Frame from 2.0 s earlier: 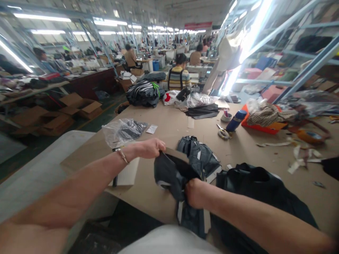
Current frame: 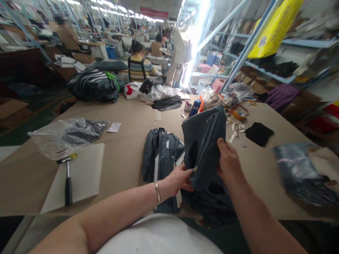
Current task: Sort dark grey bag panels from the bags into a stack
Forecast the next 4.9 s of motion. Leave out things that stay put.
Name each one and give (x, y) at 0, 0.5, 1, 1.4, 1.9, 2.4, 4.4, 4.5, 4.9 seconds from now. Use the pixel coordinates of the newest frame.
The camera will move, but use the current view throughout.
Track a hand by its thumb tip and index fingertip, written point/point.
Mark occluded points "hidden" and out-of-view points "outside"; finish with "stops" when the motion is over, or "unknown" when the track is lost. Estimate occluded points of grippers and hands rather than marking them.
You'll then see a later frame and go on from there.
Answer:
dark grey zippered bag shell: (204, 147) (187, 149) (224, 181) (224, 181) (224, 181) (224, 181) hidden hidden hidden
dark grey zippered bag shell: (167, 169) (167, 169) (167, 169) (165, 179) (160, 179) (152, 171) (209, 159) (224, 166) (225, 181)
dark grey zippered bag shell: hidden hidden hidden hidden hidden hidden (164, 185) (164, 185) (175, 181)
left hand: (196, 169)/(195, 171) (152, 152)/(153, 147) (156, 173)/(153, 174) (156, 180)/(154, 180) (157, 179)/(156, 180) (157, 173)/(158, 171) (165, 160)/(164, 159) (169, 167)/(167, 168) (180, 178)/(174, 174)
right hand: (215, 138)/(211, 142) (234, 148)/(224, 147) unknown

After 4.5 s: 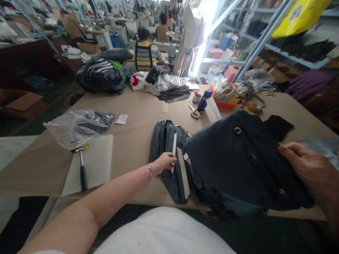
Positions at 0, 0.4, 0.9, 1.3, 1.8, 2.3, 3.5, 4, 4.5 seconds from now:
dark grey zippered bag shell: (244, 162) (244, 178) (244, 178) (244, 178) (244, 178) (244, 178) hidden hidden hidden
dark grey zippered bag shell: (176, 176) (185, 175) (183, 173) (177, 172) (179, 162) (169, 163) hidden (225, 166) (235, 174)
left hand: (179, 160)/(177, 160) (190, 171)/(183, 167) (181, 173)/(183, 170) (180, 168)/(180, 161) (160, 169)/(170, 158) (149, 142)/(152, 145) (157, 148)/(157, 147) (174, 154)/(175, 154) (181, 156)/(177, 148)
right hand: (278, 147)/(279, 153) (201, 172)/(197, 172) (184, 166)/(184, 163) (179, 166)/(178, 160) (195, 155)/(186, 157) (173, 168)/(184, 170) unknown

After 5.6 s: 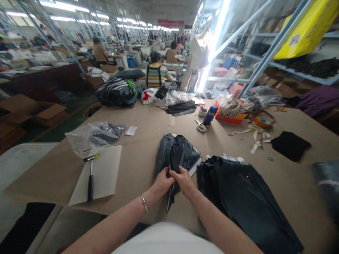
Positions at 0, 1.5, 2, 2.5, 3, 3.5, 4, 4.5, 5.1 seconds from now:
dark grey zippered bag shell: (174, 173) (146, 205) (198, 199) (244, 193) (244, 193) (244, 193) (244, 193) (244, 193) hidden
dark grey zippered bag shell: hidden hidden (170, 162) (176, 160) (177, 166) (166, 172) (191, 195) (172, 194) (223, 175)
right hand: (170, 171)/(170, 169) (168, 157)/(171, 155) unknown

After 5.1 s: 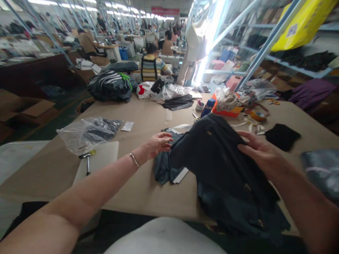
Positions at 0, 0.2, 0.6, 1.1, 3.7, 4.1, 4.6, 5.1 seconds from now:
dark grey zippered bag shell: (222, 166) (253, 182) (250, 186) (250, 186) hidden hidden hidden hidden
dark grey zippered bag shell: (175, 169) (175, 169) (185, 152) (182, 165) (241, 186) stops
dark grey zippered bag shell: hidden hidden hidden hidden hidden hidden (153, 153) (146, 153)
dark grey zippered bag shell: hidden hidden hidden hidden hidden hidden (139, 145) (124, 168)
left hand: (173, 142)/(173, 138) (180, 160)/(181, 159) (189, 170)/(189, 166) (176, 171)/(176, 174) (173, 161)/(173, 153) (162, 161)/(162, 153) (122, 158)/(128, 161) (127, 160)/(129, 159)
right hand: (237, 148)/(233, 138) (283, 172)/(280, 165) (216, 184)/(210, 179) (188, 159)/(186, 158) unknown

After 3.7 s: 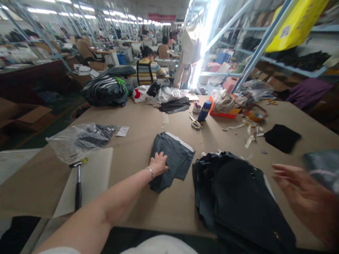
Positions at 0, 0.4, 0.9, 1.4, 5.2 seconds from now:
dark grey zippered bag shell: hidden hidden (145, 162) (138, 161) (217, 179)
dark grey zippered bag shell: hidden hidden (137, 155) (132, 184) (131, 175)
left hand: (168, 168)/(168, 160) (156, 168)/(157, 160) (112, 167)/(119, 170) (118, 169)/(120, 169) (152, 164)/(145, 160)

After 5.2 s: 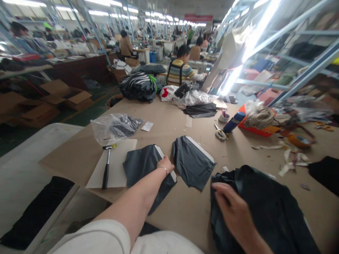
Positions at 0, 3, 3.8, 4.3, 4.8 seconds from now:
dark grey zippered bag shell: (147, 169) (266, 232) stops
dark grey zippered bag shell: (194, 162) (194, 162) (192, 170) (184, 187) (170, 189)
left hand: (173, 166)/(167, 160) (195, 160)/(196, 160) (206, 157)/(208, 158) (187, 187)/(189, 188) (175, 180)/(175, 174)

